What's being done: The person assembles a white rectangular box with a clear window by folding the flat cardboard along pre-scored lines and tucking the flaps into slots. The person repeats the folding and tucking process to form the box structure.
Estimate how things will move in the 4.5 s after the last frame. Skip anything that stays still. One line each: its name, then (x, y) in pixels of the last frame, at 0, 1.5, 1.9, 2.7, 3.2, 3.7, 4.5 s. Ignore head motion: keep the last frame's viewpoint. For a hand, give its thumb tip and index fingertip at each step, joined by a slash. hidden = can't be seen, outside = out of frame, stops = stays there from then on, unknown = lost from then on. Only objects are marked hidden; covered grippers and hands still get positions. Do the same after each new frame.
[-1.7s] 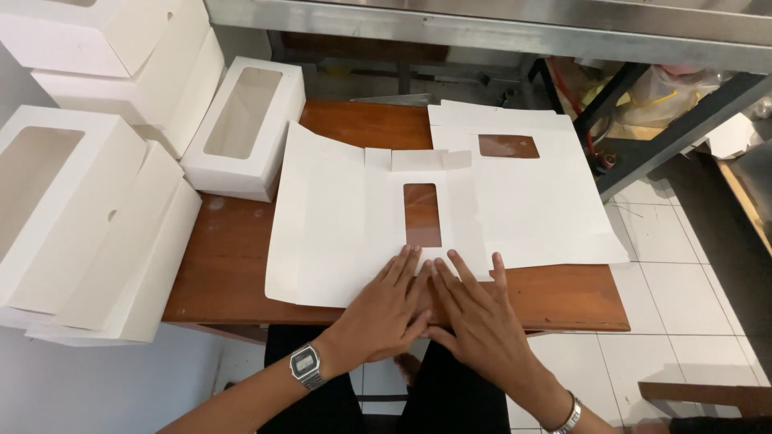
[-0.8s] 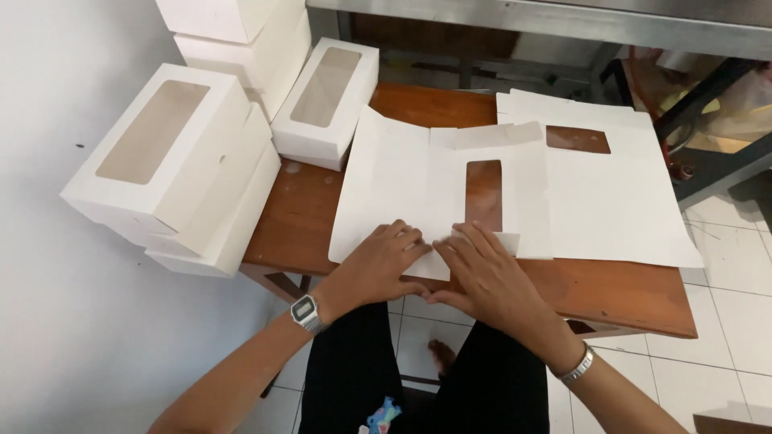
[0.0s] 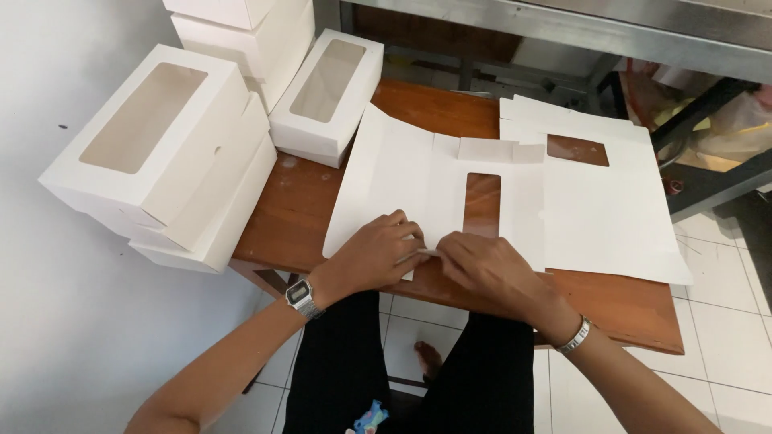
white cardboard box blank with clear window: (437, 200) (437, 202) (435, 197) (437, 196) (434, 203) (441, 204) (499, 220)
left hand: (424, 260)/(422, 252) (434, 198)/(435, 160) (444, 170)/(436, 126) (443, 179)/(450, 159) (445, 196)/(451, 166) (396, 314)/(401, 248) (432, 294)/(435, 275)
right hand: (452, 263)/(451, 253) (437, 152)/(450, 123) (447, 149)/(454, 139) (463, 155)/(466, 139) (457, 154)/(456, 142) (480, 263)/(483, 267) (452, 314)/(452, 282)

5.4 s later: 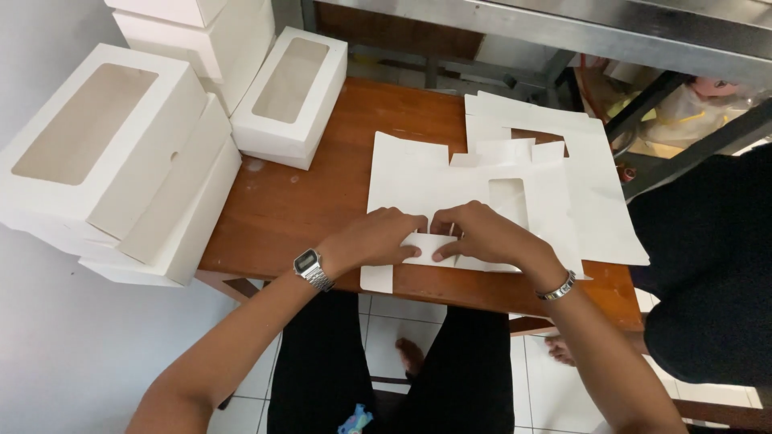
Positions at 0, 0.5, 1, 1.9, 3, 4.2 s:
white cardboard box blank with clear window: (468, 203) (469, 206) (472, 205) (486, 206) (477, 197) (485, 200)
left hand: (416, 254)/(415, 238) (416, 259)/(419, 238) (387, 320)/(394, 267) (386, 236)/(391, 233) (335, 184)/(363, 135) (461, 303)/(484, 260)
right hand: (439, 258)/(428, 227) (434, 261)/(437, 224) (436, 273)/(444, 256) (391, 276)/(398, 262) (474, 282)/(424, 272) (480, 309)/(479, 285)

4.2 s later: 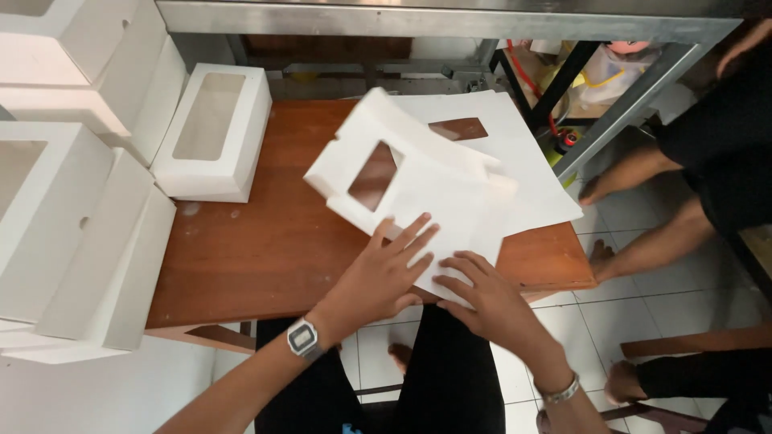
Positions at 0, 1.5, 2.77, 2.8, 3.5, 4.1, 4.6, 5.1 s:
white cardboard box blank with clear window: (422, 199) (377, 184) (369, 182) (369, 182) (367, 180) (367, 176) (370, 166) (372, 164)
left hand: (419, 304)/(432, 258) (444, 246)/(440, 249) (400, 247)/(396, 243) (400, 246)/(394, 242) (410, 240)/(400, 220) (400, 238)/(400, 179) (430, 256)/(436, 230) (442, 227)/(441, 194)
right hand: (440, 305)/(434, 282) (447, 245)/(448, 245) (434, 248)/(433, 243) (435, 247)/(433, 242) (418, 242)/(414, 215) (434, 249)/(438, 209) (443, 261)/(444, 237) (452, 235)/(451, 209)

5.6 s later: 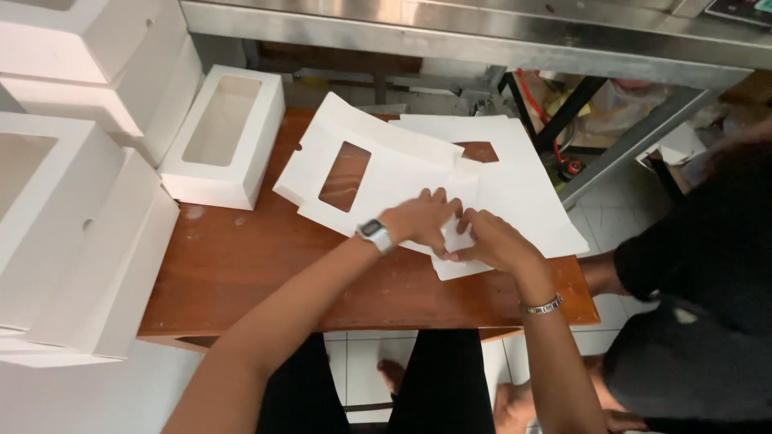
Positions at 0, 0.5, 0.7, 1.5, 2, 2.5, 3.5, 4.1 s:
white cardboard box blank with clear window: (384, 178) (380, 185) (382, 185) (391, 181) (411, 194) (385, 162) (399, 171) (394, 158)
left hand: (452, 266)/(455, 214) (453, 241)/(450, 241) (447, 242)/(445, 245) (411, 252)/(421, 259) (381, 260)/(404, 267) (416, 217)/(412, 214) (435, 221)/(439, 224) (446, 183)/(446, 154)
right hand: (451, 260)/(461, 233) (430, 261)/(448, 235) (457, 261)/(465, 242) (446, 274)/(446, 275) (435, 279)/(425, 271) (455, 234)/(461, 219) (492, 220)/(495, 216) (484, 210)/(485, 200)

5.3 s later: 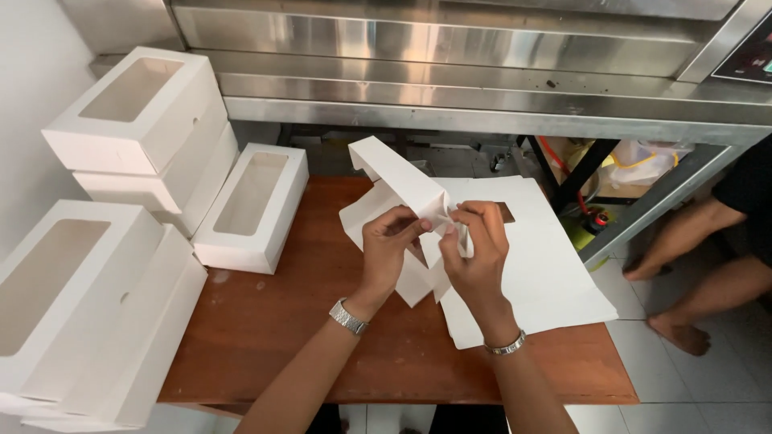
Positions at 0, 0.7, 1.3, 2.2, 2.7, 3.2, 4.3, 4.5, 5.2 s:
white cardboard box blank with clear window: (402, 207) (386, 207) (382, 205) (386, 204) (388, 205) (383, 207) (371, 213) stops
left hand: (434, 219)/(427, 216) (428, 216)/(421, 221) (434, 214)/(425, 216) (431, 216)/(425, 215) (429, 219)/(422, 224) (426, 218)/(423, 215) stops
right hand: (454, 223)/(450, 220) (441, 221)/(438, 220) (440, 214)/(440, 214) (437, 215)/(435, 214) (437, 217)/(435, 215) (439, 218)/(440, 218) (429, 217)/(430, 222) (427, 217)/(427, 225) (437, 213)/(437, 221)

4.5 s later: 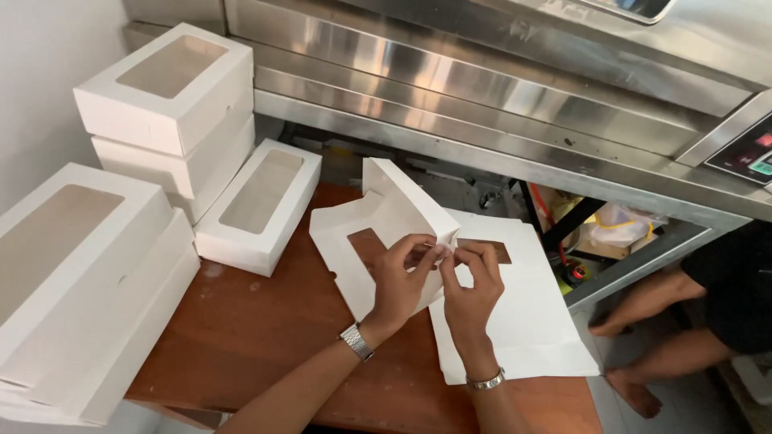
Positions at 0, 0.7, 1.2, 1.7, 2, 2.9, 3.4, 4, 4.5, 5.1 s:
white cardboard box blank with clear window: (388, 235) (392, 239) (394, 240) (393, 239) (387, 242) (391, 243) (390, 246) (380, 248) (377, 246) (386, 251)

